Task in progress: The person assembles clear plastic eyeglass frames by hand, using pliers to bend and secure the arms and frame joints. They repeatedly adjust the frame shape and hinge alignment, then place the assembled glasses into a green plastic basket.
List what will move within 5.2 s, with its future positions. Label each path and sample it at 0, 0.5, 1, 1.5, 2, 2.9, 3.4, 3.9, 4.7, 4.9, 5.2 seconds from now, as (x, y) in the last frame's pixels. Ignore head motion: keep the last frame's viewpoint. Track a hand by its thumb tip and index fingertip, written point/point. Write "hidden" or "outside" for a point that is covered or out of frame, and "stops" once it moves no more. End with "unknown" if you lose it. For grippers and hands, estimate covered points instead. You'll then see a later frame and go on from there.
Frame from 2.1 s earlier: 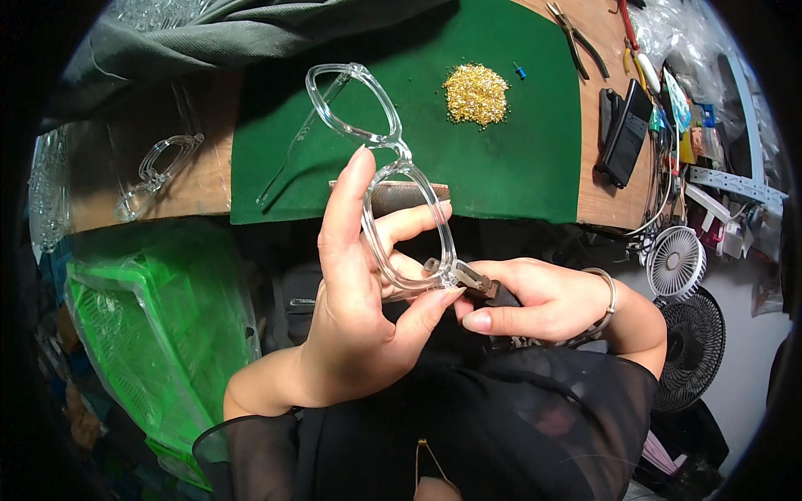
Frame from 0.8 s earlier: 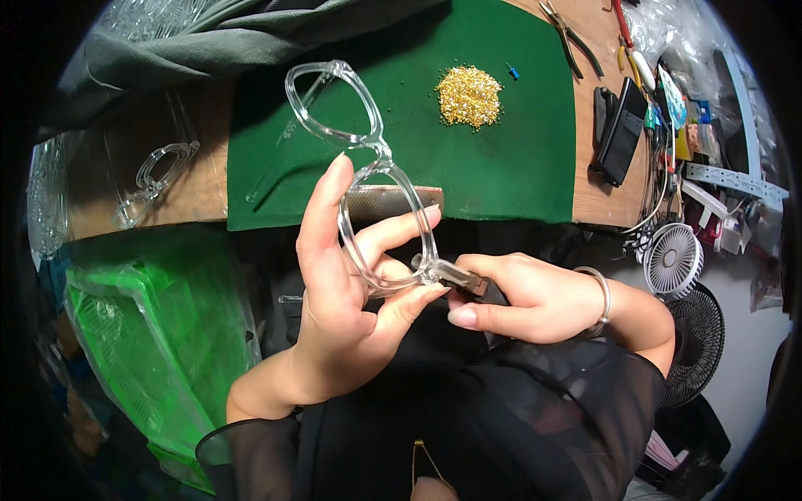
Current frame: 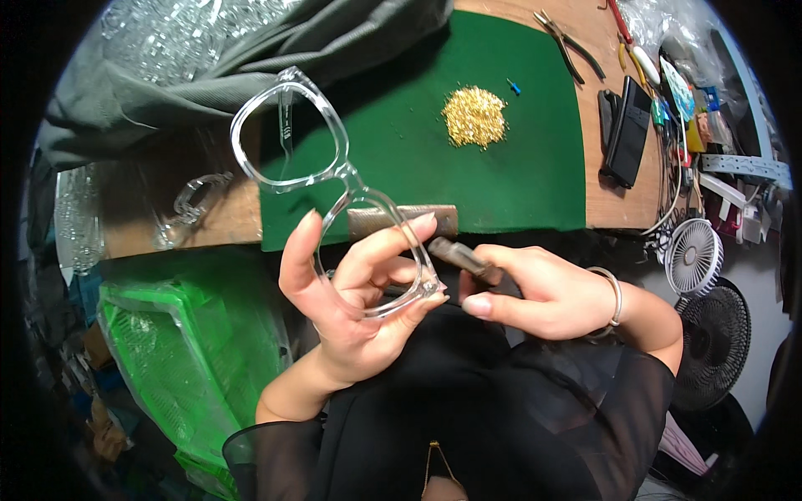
clear plastic eyeglass frame: (352, 180) (356, 187) (296, 211) (248, 251) (317, 356) (334, 330) (325, 371) (324, 369) (333, 366) (336, 359) (316, 370)
rusty pliers with padded jaws: (482, 269) (481, 263) (466, 286) (432, 337) (418, 327) (413, 321) (401, 322) stops
left hand: (438, 299)/(305, 204) (387, 335)/(281, 198) (354, 315)/(250, 225) (293, 303)/(254, 210) (350, 387)/(346, 314) (385, 358)/(352, 287) (312, 382)/(324, 311) (327, 381)/(305, 311) (312, 364)/(322, 315) (311, 348)/(327, 302) (263, 357)/(308, 308)
right hand: (463, 308)/(470, 294) (457, 299)/(459, 288) (449, 329)/(442, 322) (424, 358)/(412, 343) (402, 361)/(389, 349) (409, 362)/(381, 353) (406, 371)/(386, 365) (404, 364)/(378, 362) (379, 360)/(366, 363) (379, 358)/(368, 359) (397, 364)/(377, 364)

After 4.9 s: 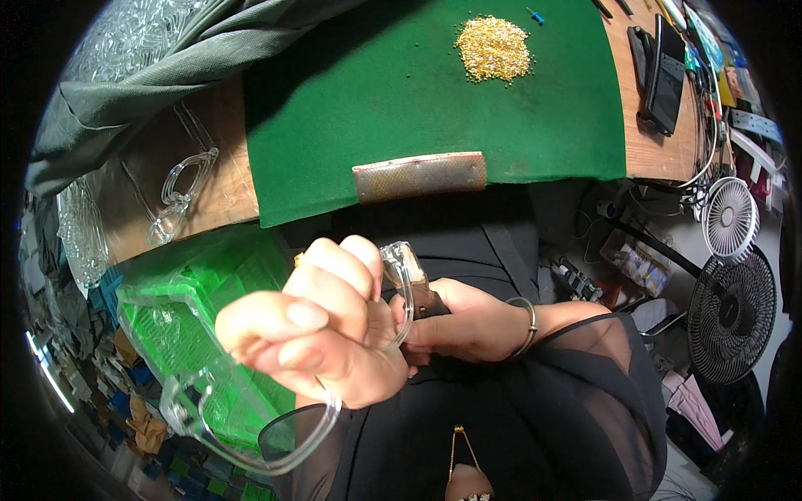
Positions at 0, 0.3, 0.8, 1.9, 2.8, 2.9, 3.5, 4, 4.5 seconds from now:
clear plastic eyeglass frame: (331, 398) (308, 411) (311, 429) (346, 154) (358, 107) (372, 105) (433, 128) (474, 156) (488, 151)
rusty pliers with padded jaws: (421, 296) (425, 300) (420, 305) (478, 212) (512, 85) (508, 80) (572, 250) (582, 296) (589, 295)
left hand: (293, 392)/(314, 316) (241, 402)/(287, 331) (226, 383)/(267, 317) (281, 245)/(341, 142) (447, 245)/(261, 150) (448, 244)/(275, 144) (488, 275)/(348, 171) (484, 289)/(359, 228) (502, 283)/(417, 206)
right hand: (401, 345)/(388, 345) (421, 354)/(398, 353) (414, 353)/(395, 355) (439, 275)/(416, 264) (514, 104)/(519, 89) (510, 99)/(518, 86) (484, 271)/(495, 257) (490, 309)/(502, 290) (500, 308)/(507, 294)

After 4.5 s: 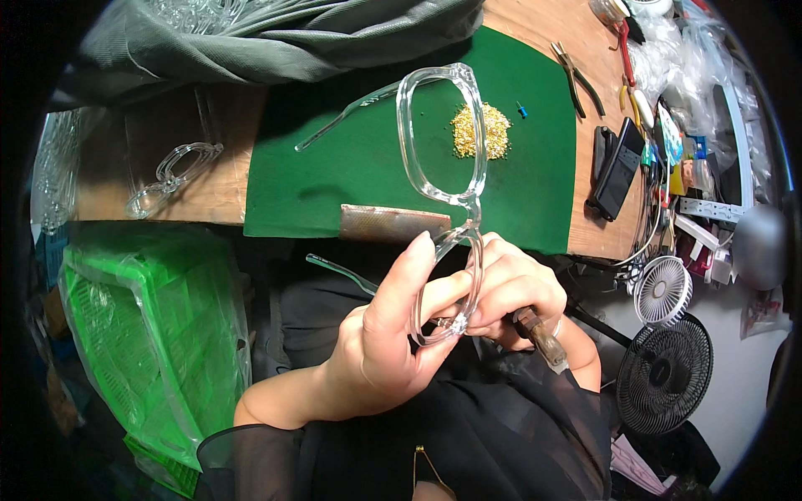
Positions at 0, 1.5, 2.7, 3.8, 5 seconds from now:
clear plastic eyeglass frame: (474, 212) (469, 214) (482, 279) (518, 340) (491, 317)
rusty pliers with padded jaws: (531, 326) (521, 335) (474, 337) (446, 332) (463, 329)
left hand: (461, 315)/(422, 238) (446, 329)/(406, 224) (444, 350)/(446, 297) (447, 388)/(469, 359) (447, 354)/(469, 337)
right hand: (458, 334)/(468, 320) (455, 336)/(464, 321) (473, 322)/(473, 305) (466, 316)/(483, 313) (466, 319)/(473, 309)

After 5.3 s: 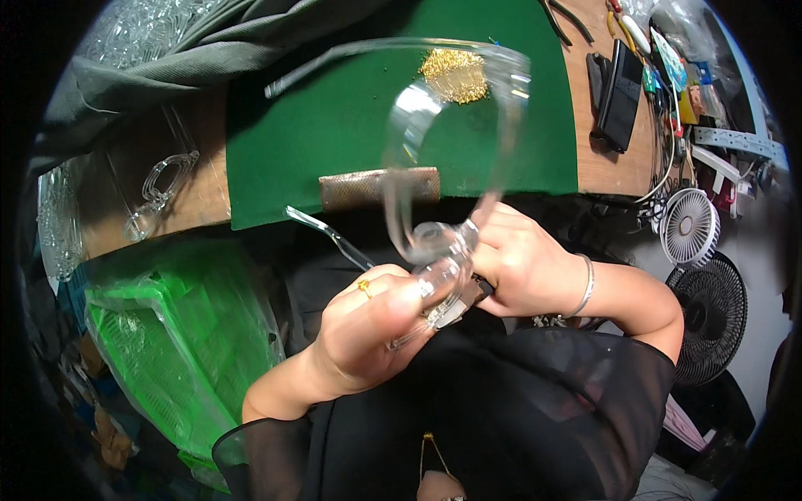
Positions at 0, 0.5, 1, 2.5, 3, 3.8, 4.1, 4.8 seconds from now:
clear plastic eyeglass frame: (456, 244) (367, 161) (318, 143) (347, 258) (402, 240) (456, 277) stops
rusty pliers with padded jaws: (474, 289) (516, 174) (467, 179) (501, 130) (472, 100) (539, 281) (540, 270) (528, 276)
left hand: (443, 307)/(420, 268) (430, 306)/(298, 176) (412, 301)/(253, 166) (350, 301)/(326, 246) (412, 274)/(395, 201) (448, 326)/(442, 254) stops
right hand: (463, 284)/(470, 266) (490, 203)/(477, 162) (452, 201)/(456, 181) (497, 147)/(493, 116) (470, 120)/(483, 114) (463, 280)/(460, 252) (464, 280)/(463, 254) (455, 281)/(461, 256)

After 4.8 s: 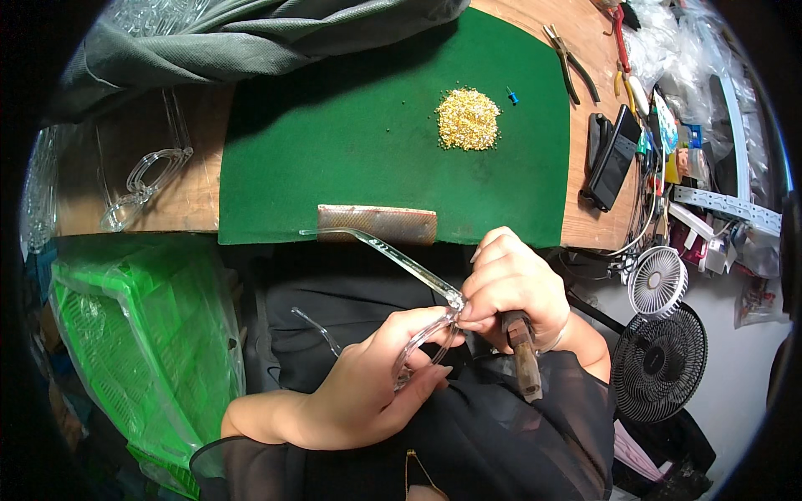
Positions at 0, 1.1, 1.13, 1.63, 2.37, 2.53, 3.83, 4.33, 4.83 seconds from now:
clear plastic eyeglass frame: (449, 321) (423, 335) (423, 335) (417, 346) (409, 340) (412, 333) (417, 350) (389, 365) (381, 333)
rusty pliers with padded jaws: (520, 334) (462, 313) (461, 313) (453, 323) (451, 318) (461, 310) (456, 322) (451, 201) (447, 197)
left hand: (437, 374)/(444, 305) (409, 380)/(428, 327) (409, 380)/(428, 329) (403, 368)/(421, 338) (402, 363)/(422, 324) (406, 379)/(422, 327) (411, 364)/(428, 332) (389, 377)/(400, 289) (389, 375)/(391, 288)
right hand: (451, 331)/(461, 311) (459, 312)/(457, 290) (457, 313)/(456, 292) (456, 317)/(456, 303) (448, 320)/(456, 299) (461, 320)/(460, 292) (444, 319)/(458, 303) (464, 218)/(462, 164) (459, 213)/(459, 164)

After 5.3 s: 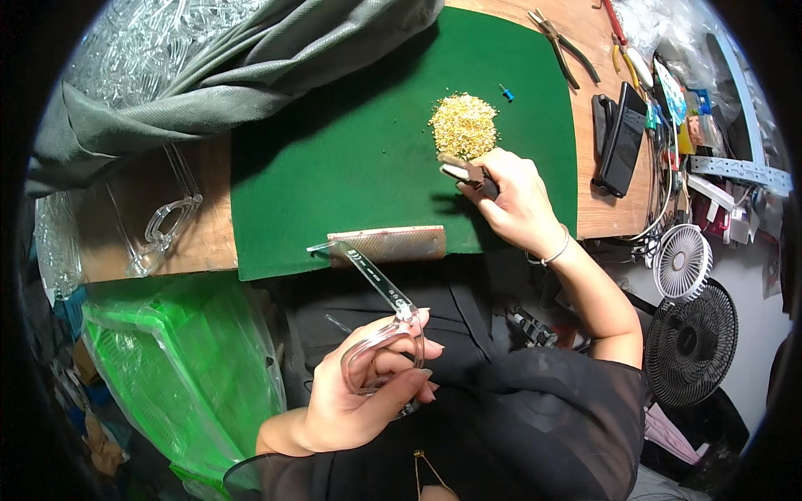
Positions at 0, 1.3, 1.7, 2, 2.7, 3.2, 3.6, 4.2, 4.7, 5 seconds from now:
clear plastic eyeglass frame: (409, 338) (463, 344) (469, 345) (471, 346) (466, 349) (465, 348) (462, 348) (442, 360) (437, 372) (438, 376)
rusty pliers with padded jaws: (475, 177) (544, 351) (534, 357) (549, 364) (544, 366) (548, 361) (546, 353) (482, 330) (472, 345) (471, 348)
left hand: (419, 380)/(411, 306) (458, 392)/(460, 335) (458, 388)/(464, 335) (463, 394)/(463, 335) (458, 395)/(466, 336) (457, 394)/(465, 337) (455, 391)/(465, 334) (432, 398)/(447, 354) (427, 395)/(438, 363) (426, 391)/(437, 368)
right hand: (466, 187)/(476, 176) (467, 354)/(470, 343) (468, 352)/(472, 341) (473, 354)/(478, 342) (469, 356)/(472, 344) (466, 356)/(477, 344) (468, 356)/(470, 343) (476, 336)/(469, 317) (472, 345)/(466, 328) (472, 350)/(469, 333)

